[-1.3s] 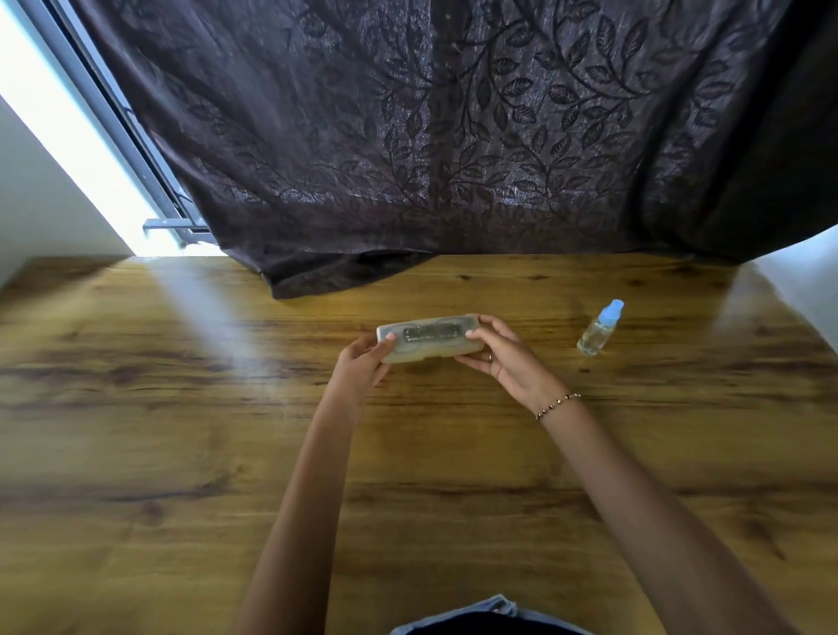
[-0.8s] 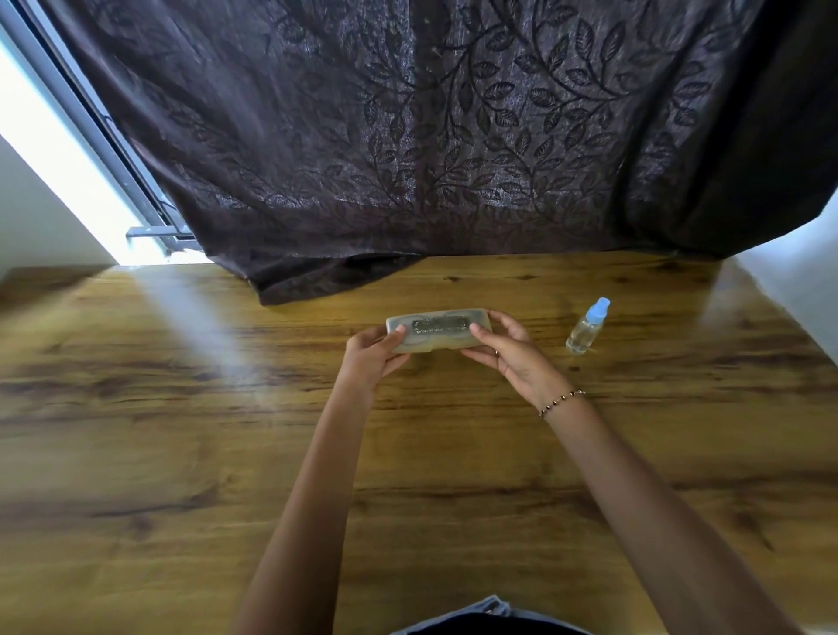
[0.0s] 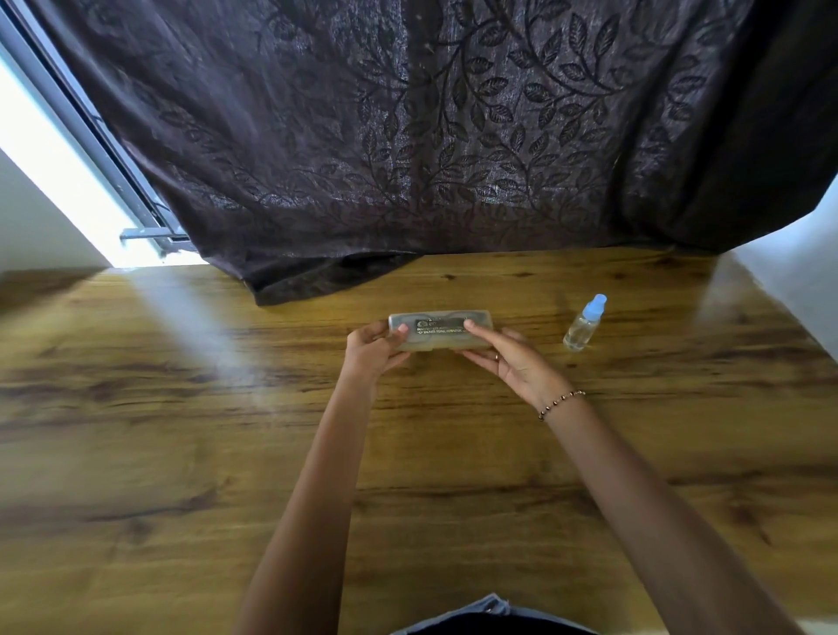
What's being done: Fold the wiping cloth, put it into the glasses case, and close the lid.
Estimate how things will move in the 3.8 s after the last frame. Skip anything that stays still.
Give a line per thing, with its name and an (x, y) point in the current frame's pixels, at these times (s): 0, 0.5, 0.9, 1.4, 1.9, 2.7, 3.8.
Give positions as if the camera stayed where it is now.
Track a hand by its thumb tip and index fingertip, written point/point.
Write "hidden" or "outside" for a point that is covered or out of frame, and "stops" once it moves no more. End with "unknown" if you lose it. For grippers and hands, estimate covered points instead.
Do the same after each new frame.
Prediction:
translucent plastic glasses case: (440, 330) (447, 333) (457, 328) (482, 327) stops
small clear spray bottle with blue cap: (584, 323) (584, 323) (584, 323) (584, 323) (584, 323) (586, 321) (554, 319)
left hand: (406, 328)/(394, 327) (413, 329)/(403, 329) (422, 323)/(409, 322) (451, 319)/(434, 318) (454, 320)/(432, 321) (439, 324)/(432, 321) (421, 317)/(415, 324)
right hand: (463, 329)/(466, 324) (463, 337)/(465, 335) (471, 329)/(477, 327) (513, 324)/(514, 325) (518, 322)/(521, 327) (571, 333)/(590, 321) (558, 332)/(568, 308)

